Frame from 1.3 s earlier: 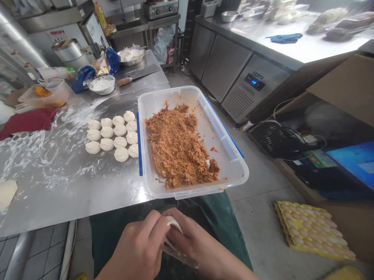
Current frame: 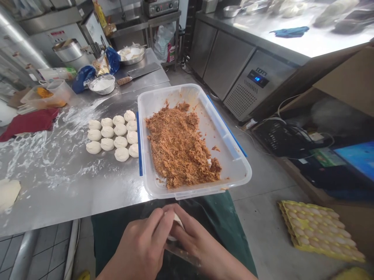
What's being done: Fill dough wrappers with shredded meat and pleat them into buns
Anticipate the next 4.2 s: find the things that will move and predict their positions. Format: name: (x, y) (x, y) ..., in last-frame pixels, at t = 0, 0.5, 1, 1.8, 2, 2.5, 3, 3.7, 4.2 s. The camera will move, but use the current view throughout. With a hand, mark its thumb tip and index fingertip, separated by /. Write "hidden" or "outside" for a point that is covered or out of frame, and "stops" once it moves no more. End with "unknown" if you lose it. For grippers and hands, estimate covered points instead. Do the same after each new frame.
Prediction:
flat metal filling spatula: (182, 253) (178, 256) (181, 251) (178, 261) (177, 255) (173, 252) (174, 262) (169, 262) (158, 265)
left hand: (159, 230)/(173, 215) (158, 230)/(172, 218) (159, 230)/(175, 215) (158, 228)/(172, 214) (157, 228)/(172, 213) (158, 225)/(169, 215) (156, 229)/(169, 216) (157, 231)/(167, 215) (150, 235)/(163, 221)
right hand: (168, 223)/(166, 226) (176, 210)/(164, 220) (176, 199)/(165, 220) (172, 198)/(162, 221) (172, 199)/(160, 220) (174, 197)/(157, 214) (170, 198)/(158, 215) (167, 196)/(158, 217) (165, 199)/(154, 217)

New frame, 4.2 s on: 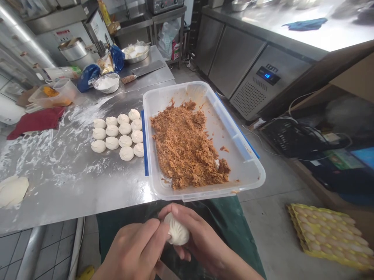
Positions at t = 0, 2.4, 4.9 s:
pleated dough bun: (176, 229) (116, 153) (115, 158)
flat metal filling spatula: (166, 272) (113, 156) hidden
left hand: (157, 239)/(171, 225) (112, 158)/(110, 146) unknown

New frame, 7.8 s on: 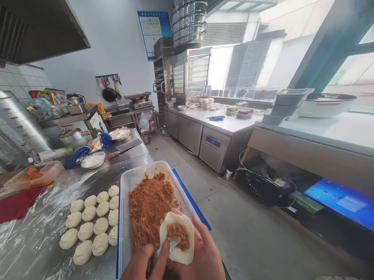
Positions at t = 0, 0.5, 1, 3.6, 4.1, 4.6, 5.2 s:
round dough wrapper: (177, 237) (177, 238) (187, 232) (182, 234) (181, 234) (195, 231) (206, 225)
right hand: (190, 213)/(173, 209) (194, 217)/(176, 209) (206, 210)/(183, 204) (193, 217)/(182, 209) (196, 215)/(182, 209) (213, 210)/(191, 204) (220, 212)/(203, 204)

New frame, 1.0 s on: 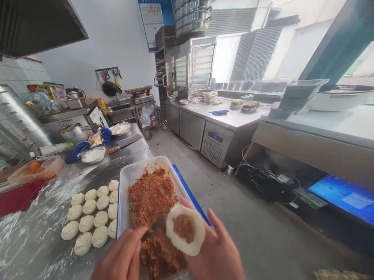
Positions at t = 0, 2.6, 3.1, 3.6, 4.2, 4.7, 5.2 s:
round dough wrapper: (185, 229) (180, 231) (179, 231) (194, 228) (206, 222) stops
right hand: (206, 207)/(183, 200) (192, 213)/(181, 205) (196, 212)/(182, 205) (214, 207)/(191, 200) (222, 209)/(203, 200) (218, 211)/(204, 199) (218, 211)/(202, 201)

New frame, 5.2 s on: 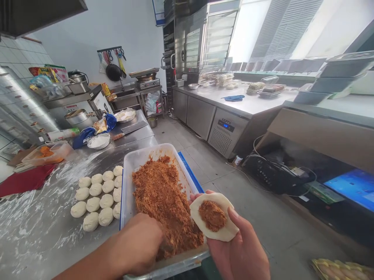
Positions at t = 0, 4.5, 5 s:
round dough wrapper: (214, 216) hidden outside

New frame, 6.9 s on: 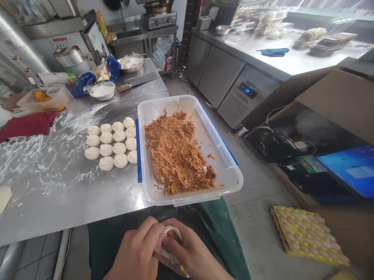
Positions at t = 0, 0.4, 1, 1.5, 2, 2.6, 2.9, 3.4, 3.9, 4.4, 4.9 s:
flat metal filling spatula: (172, 264) (178, 261) (168, 248) (177, 256) (179, 260) (172, 253) (177, 260) (178, 253) (178, 252) (178, 260) (176, 253)
round dough wrapper: (171, 242) (171, 237) (172, 235) (172, 233) (171, 236) (172, 232) (171, 233) (170, 231) stops
left hand: (153, 237)/(167, 232) (154, 240)/(172, 227) (157, 229)/(168, 220) (156, 236)/(170, 219) (157, 237)/(168, 232) (156, 229)/(168, 222) (155, 236)/(167, 229) (154, 235)/(168, 226) (155, 233)/(169, 218) (156, 235)/(167, 231) (157, 230)/(169, 221)
right hand: (163, 231)/(161, 239) (165, 243)/(166, 246) (167, 232)/(160, 225) (163, 230)/(164, 236) (165, 231)/(165, 236) (167, 228)/(161, 226) (163, 225)/(162, 231) (162, 243)/(162, 237) (164, 227)/(163, 231) (164, 226)/(161, 228) (171, 204)/(159, 222)

